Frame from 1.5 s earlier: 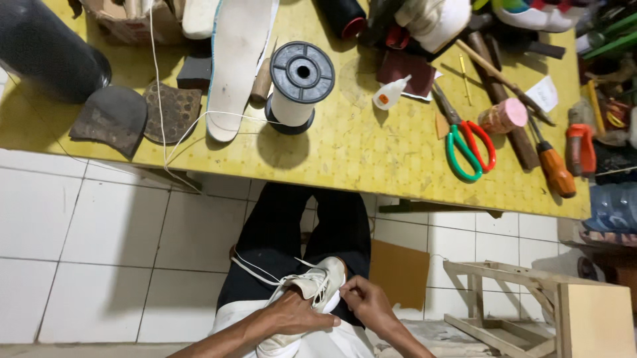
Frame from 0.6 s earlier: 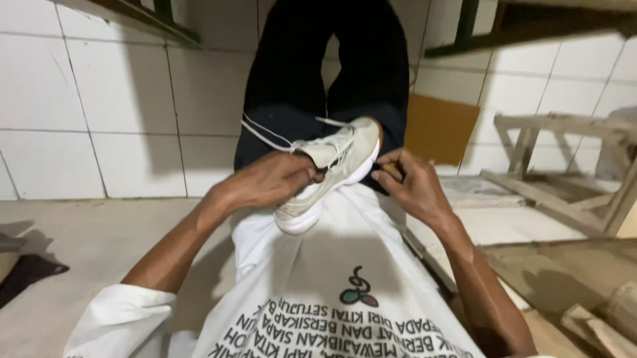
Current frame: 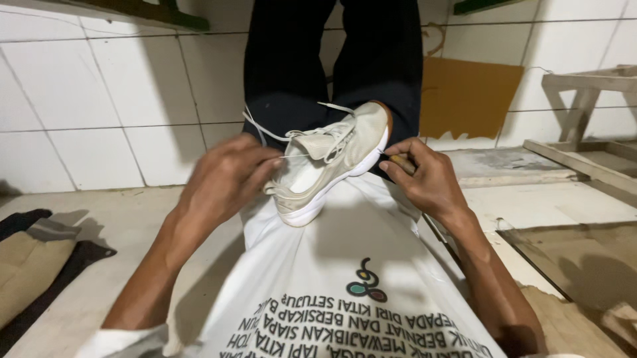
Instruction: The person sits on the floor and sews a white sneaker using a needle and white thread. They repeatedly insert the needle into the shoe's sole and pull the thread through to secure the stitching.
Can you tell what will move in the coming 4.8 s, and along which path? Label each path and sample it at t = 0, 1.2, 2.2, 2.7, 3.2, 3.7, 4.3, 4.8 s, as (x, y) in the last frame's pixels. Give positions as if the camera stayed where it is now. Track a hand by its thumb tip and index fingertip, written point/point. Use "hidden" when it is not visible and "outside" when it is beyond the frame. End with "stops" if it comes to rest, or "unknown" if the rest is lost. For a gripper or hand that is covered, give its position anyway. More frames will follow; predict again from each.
white sneaker: (333, 161) (344, 158) (348, 159) (349, 158) (350, 158) (346, 160) (350, 155) (341, 154)
white sewing thread: (293, 156) (258, 140) (270, 144) (270, 143) (271, 142) (267, 145) (273, 143) (266, 144)
left hand: (278, 169)/(286, 164) (351, 162)/(361, 157) (356, 160)/(360, 161) (359, 159)/(363, 161) (357, 159)/(362, 160) (358, 164)/(359, 169) (360, 157)/(362, 162) (352, 155)/(355, 160)
right hand: (389, 170)/(391, 155) (394, 166)/(396, 168) (396, 160)/(397, 165) (394, 161)/(396, 166) (394, 158)/(395, 163) (390, 163)/(393, 168) (387, 155)/(391, 161) (382, 155)/(384, 154)

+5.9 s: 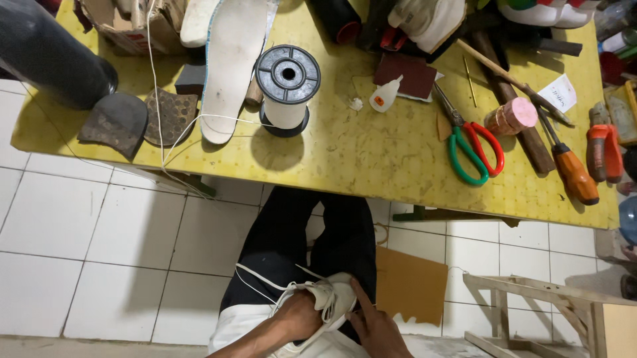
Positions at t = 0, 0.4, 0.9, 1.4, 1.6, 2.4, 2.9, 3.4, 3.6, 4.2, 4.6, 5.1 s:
white sneaker: (321, 310) (324, 309) (324, 308) (319, 311) (315, 319) (313, 303) (312, 302) (313, 300) (313, 299) (314, 299) (317, 302) (311, 302)
wooden-handled stitching needle: hidden hidden hidden hidden hidden (365, 309) (353, 308) (352, 308) (351, 307) (349, 304) (377, 320) hidden
white sewing thread: (255, 289) (363, 308) (367, 306) (364, 305) (363, 304) (359, 301) (358, 300) (358, 299) (357, 299) (349, 300) (362, 303) (357, 299)
left hand: (322, 314)/(332, 307) (325, 317)/(332, 303) (330, 320)/(336, 304) (326, 322)/(333, 305) (317, 338)/(301, 346) (306, 306)/(301, 302) (310, 305)/(303, 303) (311, 302)/(304, 301) (313, 303)/(304, 301) (315, 303)/(306, 303) (308, 296)/(305, 303) (305, 295)/(302, 306)
right hand: (349, 319)/(354, 283) (350, 321)/(368, 304) (351, 325)/(357, 325) (351, 327)/(353, 326) (349, 332)/(357, 334) (369, 320)/(363, 317) (356, 314)/(354, 321) (355, 314)/(353, 320) (353, 312)/(351, 318) (352, 310)/(349, 314) (385, 322)/(377, 330) (393, 321)/(389, 322)

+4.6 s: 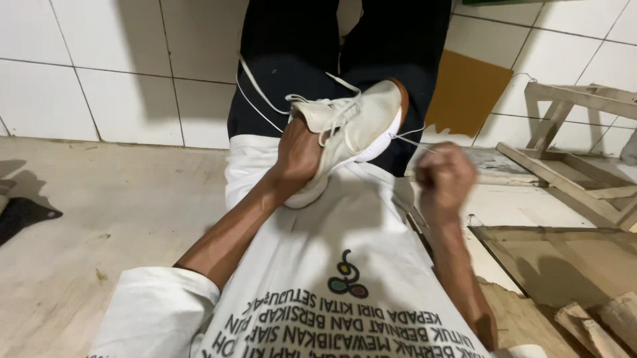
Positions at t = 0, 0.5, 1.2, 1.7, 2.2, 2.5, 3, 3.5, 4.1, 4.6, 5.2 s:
white sneaker: (345, 133) (337, 130) (344, 115) (341, 112) (344, 118) (339, 131) (321, 134) (333, 132) (334, 129) (332, 131) (320, 137)
wooden-handled stitching needle: (426, 161) hidden hidden hidden (425, 140) (461, 136) (402, 121) hidden hidden (438, 138) (408, 107)
white sewing thread: (408, 139) (400, 129) (410, 132) (409, 121) (407, 133) (417, 129) (381, 116) (427, 117) (421, 113) (395, 129) (379, 108)
left hand: (334, 128)/(329, 133) (329, 123)/(325, 134) (342, 123)/(339, 118) (352, 127)/(349, 115) (355, 127)/(354, 122) (348, 137)/(349, 131) (269, 113)/(284, 115) (272, 123)/(279, 131) (307, 132)/(314, 131) (314, 134)/(297, 144) (301, 126)/(289, 129)
right hand: (437, 165)/(422, 171) (445, 159)/(438, 159) (432, 160)/(431, 172) (425, 141)/(422, 139) (404, 156)/(406, 136) (435, 129)/(438, 122) (380, 118)/(383, 118) (457, 111)/(459, 115) (490, 136)/(495, 128) (411, 143)/(406, 138) (384, 105)/(385, 101)

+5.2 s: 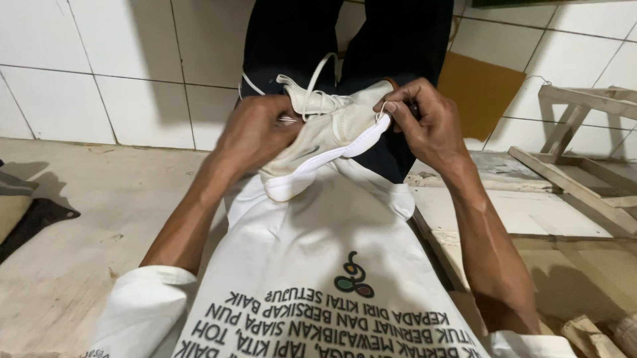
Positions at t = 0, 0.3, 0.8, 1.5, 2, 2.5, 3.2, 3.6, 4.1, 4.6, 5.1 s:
white sneaker: (323, 139) (320, 136) (323, 136) (352, 135) (360, 140) (358, 140) (360, 142) (361, 141) (357, 143) (353, 145) (347, 148)
wooden-handled stitching needle: (411, 109) (411, 110) (412, 115) (451, 155) (445, 166) (429, 159) (427, 160) (425, 155) (414, 154) (405, 153) (409, 159)
white sewing thread: (382, 110) (381, 109) (385, 111) (418, 139) (421, 145) (276, 107) (276, 107) (276, 107) hidden hidden hidden
left hand: (305, 129)/(294, 131) (277, 117)/(263, 123) (278, 118)/(260, 119) (388, 184)/(361, 157) (394, 177)/(365, 139) (389, 175)/(368, 140) (395, 179)/(366, 159) (388, 180)/(371, 149) (391, 182)/(382, 145) (382, 196)/(370, 162) (378, 195)/(365, 156)
right hand: (387, 107)/(388, 103) (385, 108)/(386, 105) (389, 110)/(390, 108) (437, 150)/(439, 146) (435, 174)/(435, 149) (419, 164)/(411, 141) (415, 164)/(410, 144) (414, 167)/(415, 151) (415, 160)/(409, 157) (406, 159)/(400, 156) (400, 158)/(393, 154)

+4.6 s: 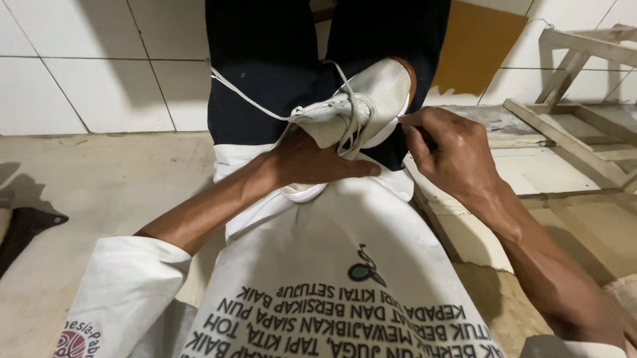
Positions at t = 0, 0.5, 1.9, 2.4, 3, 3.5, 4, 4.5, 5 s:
wooden-handled stitching needle: (408, 123) (412, 129) (424, 115) (425, 119) (426, 120) (425, 118) (427, 121) (417, 115) (418, 116)
white sewing thread: hidden hidden (282, 119) (265, 129) (244, 85) (252, 93) (252, 95) (251, 92) (418, 112)
left hand: (388, 176)/(369, 137) (382, 174)/(363, 130) (251, 138)/(254, 132) (259, 125)/(276, 128) (375, 108)/(365, 104) (385, 123)/(375, 120) (395, 125)/(382, 120) (395, 117)/(381, 105) (400, 117)/(373, 107)
right hand: (409, 131)/(403, 127) (402, 129)/(394, 126) (411, 120)/(413, 108) (410, 123)/(414, 110) (412, 122)/(415, 110) (415, 128)/(417, 115) (414, 128)/(417, 115) (408, 128)/(437, 66) (403, 125)/(431, 66)

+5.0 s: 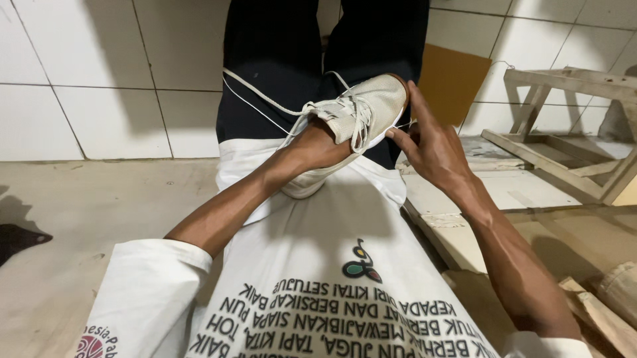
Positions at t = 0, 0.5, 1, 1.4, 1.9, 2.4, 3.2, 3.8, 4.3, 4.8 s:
white sneaker: (349, 127) (352, 120) (353, 120) (351, 120) (347, 122) (341, 118) (331, 145) (319, 145) (343, 131) (355, 136)
wooden-handled stitching needle: (402, 131) (401, 128) (400, 127) (403, 125) (467, 126) (431, 123) (443, 191) hidden hidden hidden
white sewing thread: (401, 126) (398, 123) (400, 121) (397, 118) (426, 119) (405, 110) (407, 161) (395, 148) (419, 96) (422, 84)
left hand: (385, 127)/(361, 123) (363, 142)/(344, 134) (358, 130)/(353, 124) (361, 125)/(353, 118) (332, 125)/(341, 114) (330, 127)/(336, 116) (326, 147)/(335, 137) (305, 153)/(321, 132) (344, 127)/(349, 98) (372, 133)/(378, 107)
right hand: (389, 139)/(411, 88) (386, 137)/(415, 93) (389, 137)/(410, 91) (400, 133)/(413, 91) (457, 135)/(453, 101) (436, 130)/(435, 112) (427, 198)/(419, 203) (408, 168)/(402, 172) (447, 105)/(436, 105) (440, 83)/(430, 90)

